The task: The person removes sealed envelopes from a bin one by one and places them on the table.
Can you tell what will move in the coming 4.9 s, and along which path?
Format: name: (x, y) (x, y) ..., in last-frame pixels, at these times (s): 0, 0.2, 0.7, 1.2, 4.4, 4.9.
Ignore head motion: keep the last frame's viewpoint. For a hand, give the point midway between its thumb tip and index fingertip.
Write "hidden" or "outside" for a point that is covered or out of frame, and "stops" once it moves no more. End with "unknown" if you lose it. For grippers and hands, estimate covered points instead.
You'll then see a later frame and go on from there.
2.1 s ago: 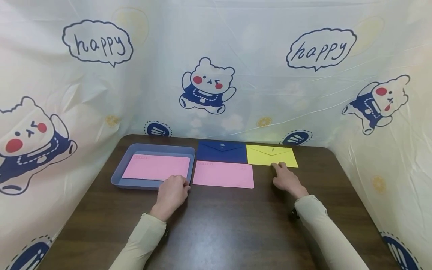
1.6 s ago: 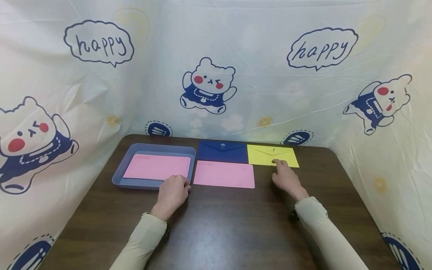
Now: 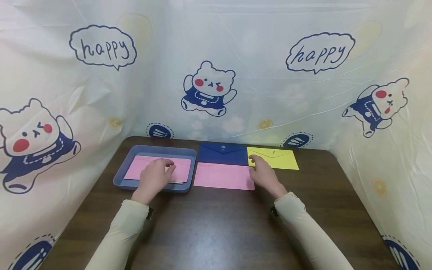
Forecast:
left hand: (167, 166) (160, 160) (141, 151) (137, 161) (133, 160) unknown
right hand: (243, 163) (238, 161) (221, 156) (195, 158) (176, 171) (179, 171)

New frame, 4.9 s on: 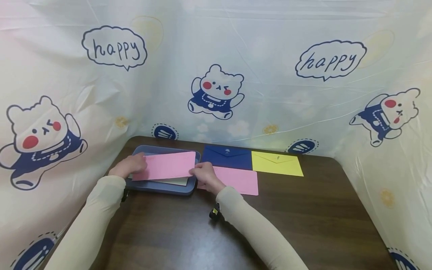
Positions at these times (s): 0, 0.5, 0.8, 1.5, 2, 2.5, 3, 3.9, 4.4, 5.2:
pink envelope: (165, 166) (167, 166) (169, 166) (171, 165) (173, 166) (177, 166) (180, 166) (188, 168) (192, 169) (197, 172)
right hand: (184, 173) (186, 174) (187, 173) (189, 173) (191, 173) (195, 174) (199, 173) (207, 177) (211, 180) (217, 183)

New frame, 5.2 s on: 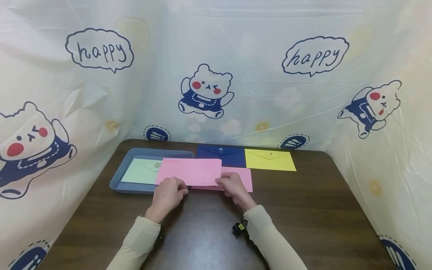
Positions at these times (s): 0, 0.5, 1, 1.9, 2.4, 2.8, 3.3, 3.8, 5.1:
pink envelope: (190, 172) (197, 171) (202, 172) (209, 173) (212, 173) (215, 174) (220, 176) (225, 178) (238, 182)
right hand: (210, 182) (217, 181) (222, 183) (230, 184) (232, 183) (236, 184) (240, 185) (246, 186) (259, 192)

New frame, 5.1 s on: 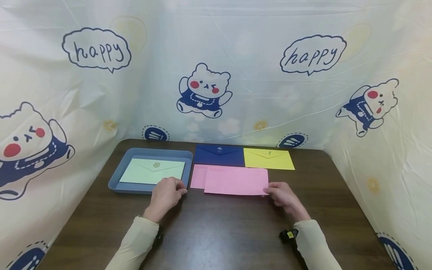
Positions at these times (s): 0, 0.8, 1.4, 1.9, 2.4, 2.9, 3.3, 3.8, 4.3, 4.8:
pink envelope: (236, 181) (247, 182) (254, 181) (262, 182) (268, 183) (274, 183) (279, 183) (281, 183) stops
right hand: (258, 191) (267, 192) (274, 192) (282, 193) (288, 194) (295, 197) (300, 197) (302, 196) (305, 197) (306, 193)

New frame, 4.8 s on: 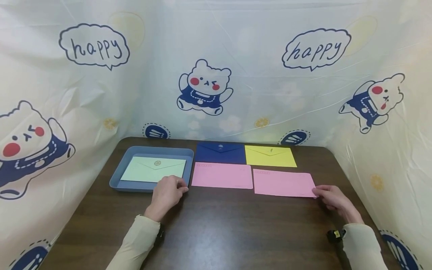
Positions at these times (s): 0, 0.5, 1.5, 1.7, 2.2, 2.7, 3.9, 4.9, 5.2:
right hand: (308, 191) (311, 189) (286, 200) (286, 199) (285, 197) (285, 197) (280, 190) (254, 179) (246, 175)

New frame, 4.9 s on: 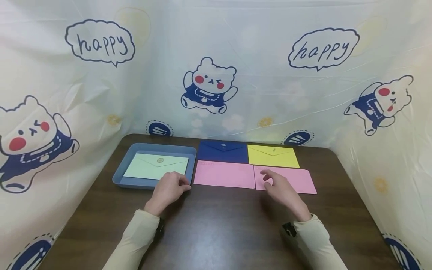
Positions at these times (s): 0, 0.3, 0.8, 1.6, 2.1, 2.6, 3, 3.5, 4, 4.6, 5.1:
left hand: (183, 188) (180, 180) (152, 159) (135, 155) unknown
right hand: (257, 179) (249, 175) (228, 172) (185, 165) (175, 168) (175, 169) (176, 168) (177, 166) (176, 166) (177, 164) (181, 160)

